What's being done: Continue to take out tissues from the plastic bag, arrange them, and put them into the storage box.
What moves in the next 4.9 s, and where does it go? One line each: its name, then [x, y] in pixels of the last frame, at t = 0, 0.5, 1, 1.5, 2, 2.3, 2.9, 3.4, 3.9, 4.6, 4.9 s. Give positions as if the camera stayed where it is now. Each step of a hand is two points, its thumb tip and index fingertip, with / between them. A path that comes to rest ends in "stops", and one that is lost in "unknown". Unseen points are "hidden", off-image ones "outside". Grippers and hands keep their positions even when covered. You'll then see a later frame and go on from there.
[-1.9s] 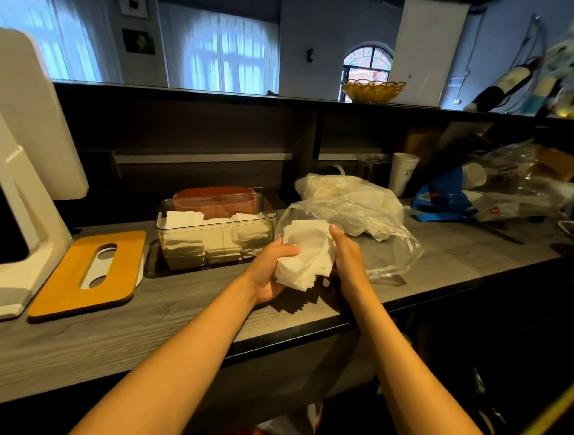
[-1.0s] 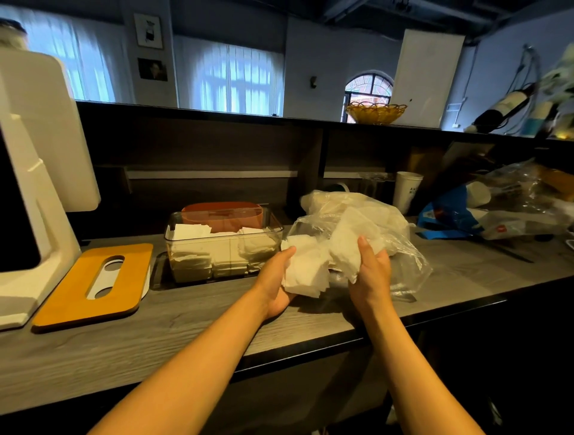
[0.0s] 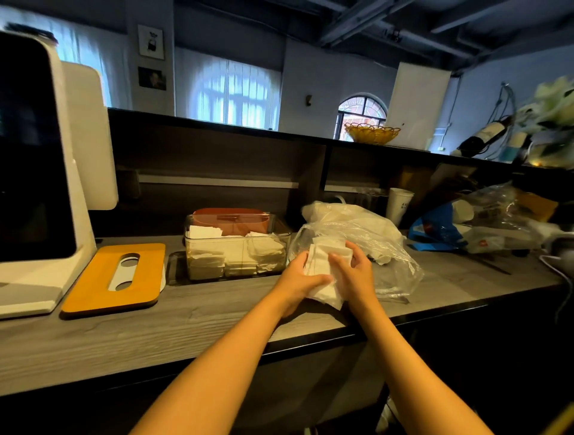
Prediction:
stack of white tissues: [326, 268] [277, 284] [232, 284] [231, 290] [235, 299] [240, 298] [235, 290] [236, 294] [235, 294] [234, 295] [239, 298]
left hand: [331, 278]/[326, 255] [270, 278]/[260, 255] [220, 279]/[215, 262] [210, 260]/[213, 262] [223, 263]/[228, 267] [239, 271]/[241, 261] [207, 264]/[204, 259] [209, 256]/[217, 262] [203, 258]/[214, 260] [206, 261]/[212, 263] [220, 262]/[224, 284]
right hand: [330, 256]/[332, 243] [290, 274]/[287, 264] [243, 269]/[242, 266] [243, 260]/[243, 268] [253, 263]/[246, 270] [268, 260]/[256, 272] [253, 263]/[248, 268] [245, 264]/[240, 272] [247, 263]/[240, 269] [247, 264]/[240, 271] [260, 252]/[245, 271]

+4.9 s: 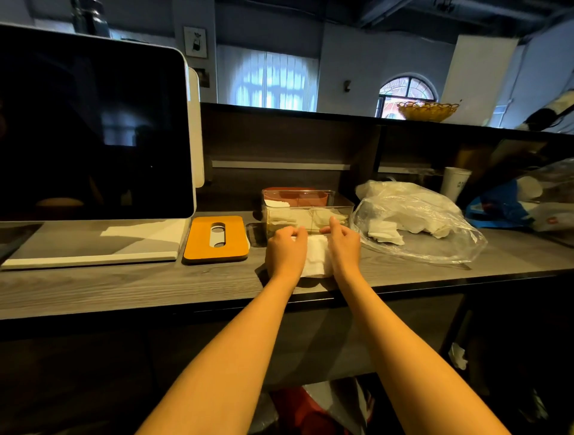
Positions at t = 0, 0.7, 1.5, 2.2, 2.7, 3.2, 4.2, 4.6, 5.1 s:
stack of white tissues: [315, 256] [321, 243] [293, 241] [305, 249] [306, 251] [308, 253] [299, 255] [288, 240] [319, 246]
left hand: [298, 225]/[303, 243] [315, 239]/[315, 237] [287, 222]/[275, 223] [284, 225]/[290, 229] [279, 225]/[281, 223] [291, 226]/[294, 226] [268, 218]/[277, 240] [271, 210]/[273, 236] [318, 229]/[322, 233]
right hand: [332, 218]/[319, 234] [332, 225]/[336, 219] [301, 241]/[293, 227] [318, 226]/[324, 221] [321, 228]/[321, 226] [311, 229]/[310, 230] [306, 220]/[298, 225] [296, 238]/[298, 220] [331, 217]/[326, 219]

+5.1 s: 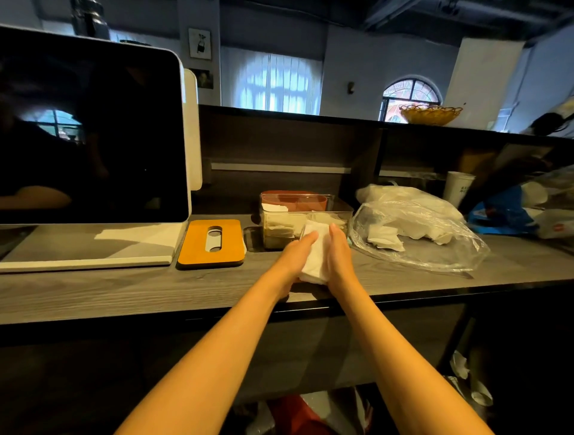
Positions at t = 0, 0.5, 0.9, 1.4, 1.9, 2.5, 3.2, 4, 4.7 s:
stack of white tissues: [316, 252] [296, 236] [306, 245] [306, 256] [315, 251] [300, 191] [307, 201] [303, 212] [300, 213]
left hand: [315, 235]/[319, 239] [290, 225]/[283, 231] [289, 236]/[288, 230] [286, 229]/[290, 231] [321, 227]/[312, 241] [286, 179]/[282, 176] [259, 193]/[250, 189] [261, 198]/[255, 194] [277, 185]/[279, 177]
right hand: [329, 222]/[324, 224] [296, 247]/[292, 228] [316, 238]/[326, 228] [321, 231]/[315, 236] [337, 215]/[327, 229] [304, 182]/[302, 193] [306, 190]/[313, 194] [304, 185]/[309, 194] [324, 162]/[310, 170]

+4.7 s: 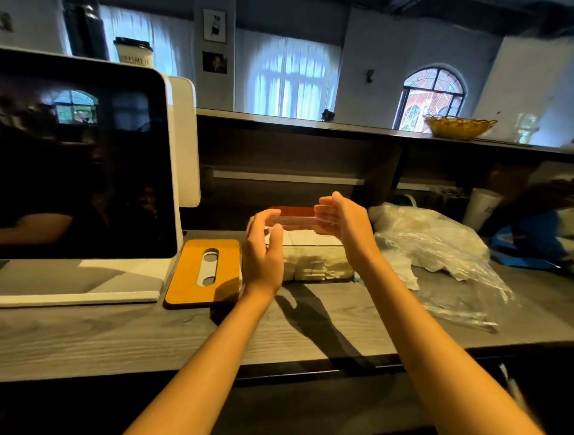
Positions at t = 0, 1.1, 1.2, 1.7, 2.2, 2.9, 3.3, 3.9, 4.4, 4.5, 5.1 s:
stack of white tissues: hidden [389, 267] [391, 263] [406, 248] [399, 269] [399, 263] [399, 280] [395, 284] [398, 288] [397, 289] [412, 277]
left hand: [276, 223]/[280, 211] [386, 236]/[393, 237] [386, 239]/[393, 239] [391, 241]/[402, 244] [400, 255]/[401, 248] [385, 259]/[387, 245] [392, 261]/[390, 255] [378, 253]/[384, 257] [382, 257]/[388, 265] [389, 259]/[391, 276] [403, 260]/[400, 260]
right hand: [332, 194]/[316, 201] [384, 271]/[399, 257] [385, 271]/[394, 258] [397, 255]/[403, 237] [401, 254]/[397, 249] [407, 255]/[409, 251] [415, 266]/[421, 257] [409, 262]/[405, 272] [414, 262]/[407, 278] [405, 261]/[408, 282] [438, 255]/[424, 262]

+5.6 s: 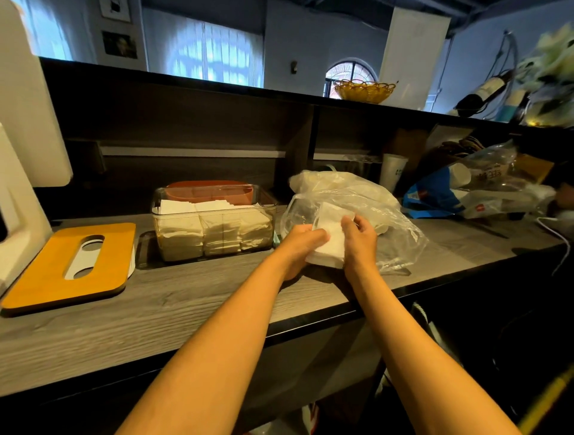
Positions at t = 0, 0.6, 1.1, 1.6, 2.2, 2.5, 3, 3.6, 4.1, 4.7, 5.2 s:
stack of white tissues: [330, 235] [321, 222] [310, 209] [250, 180] [248, 204] stops
clear plastic bag of tissues: [355, 218] [355, 218] [355, 218] [355, 218] [355, 218] [355, 218] [355, 218] [355, 218] [344, 227] [347, 223] [342, 227]
left hand: [328, 237]/[333, 233] [315, 214]/[320, 217] [265, 209]/[278, 221] [154, 189]/[152, 179] [156, 201]/[151, 186] [154, 199]/[151, 185] [175, 199]/[182, 186] [331, 173]/[331, 165] [323, 160]/[303, 163] [324, 152]/[325, 158] [322, 162]/[310, 160]
right hand: [344, 217]/[342, 214] [326, 221]/[323, 210] [318, 203]/[313, 196] [257, 170]/[258, 163] [242, 168]/[246, 161] [227, 170]/[239, 183] [256, 163]/[243, 172] [384, 178]/[381, 179] [381, 178]/[385, 183] [391, 179]/[388, 183] [378, 185]/[375, 191]

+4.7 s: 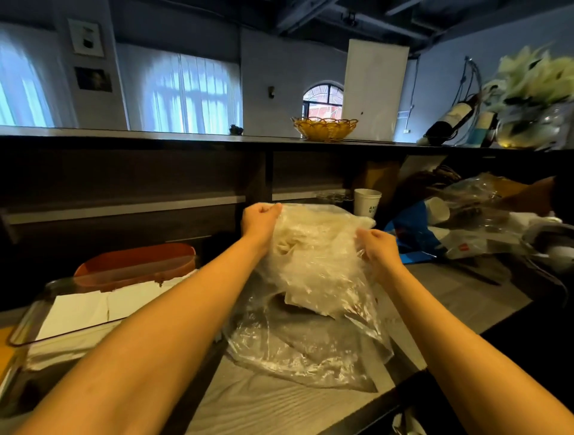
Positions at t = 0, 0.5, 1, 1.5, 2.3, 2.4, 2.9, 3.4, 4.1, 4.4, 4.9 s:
loose bunch of white tissues: hidden [287, 342] [287, 342] [287, 342] [287, 342] [287, 342] [287, 342] [287, 342] [267, 337] [270, 327] [252, 307]
clear plastic bag of tissues: [312, 287] [308, 291] [310, 289] [308, 301] [303, 264] [302, 272] [296, 285] stops
left hand: [278, 205]/[280, 212] [277, 217]/[265, 213] [271, 210]/[272, 218] [264, 212]/[246, 224] [251, 188]/[243, 176] [255, 190]/[245, 185] [271, 216]/[280, 230] [262, 284]/[277, 303] [223, 309]/[241, 322] [232, 302]/[245, 312] [254, 310]/[259, 305]
right hand: [358, 233]/[355, 239] [344, 241]/[342, 247] [349, 237]/[346, 246] [344, 237]/[352, 246] [369, 209]/[358, 220] [363, 217]/[355, 227] [334, 219]/[319, 230] [324, 265]/[308, 287] [262, 330]/[284, 326] [273, 307]/[286, 317] [257, 291]/[263, 294]

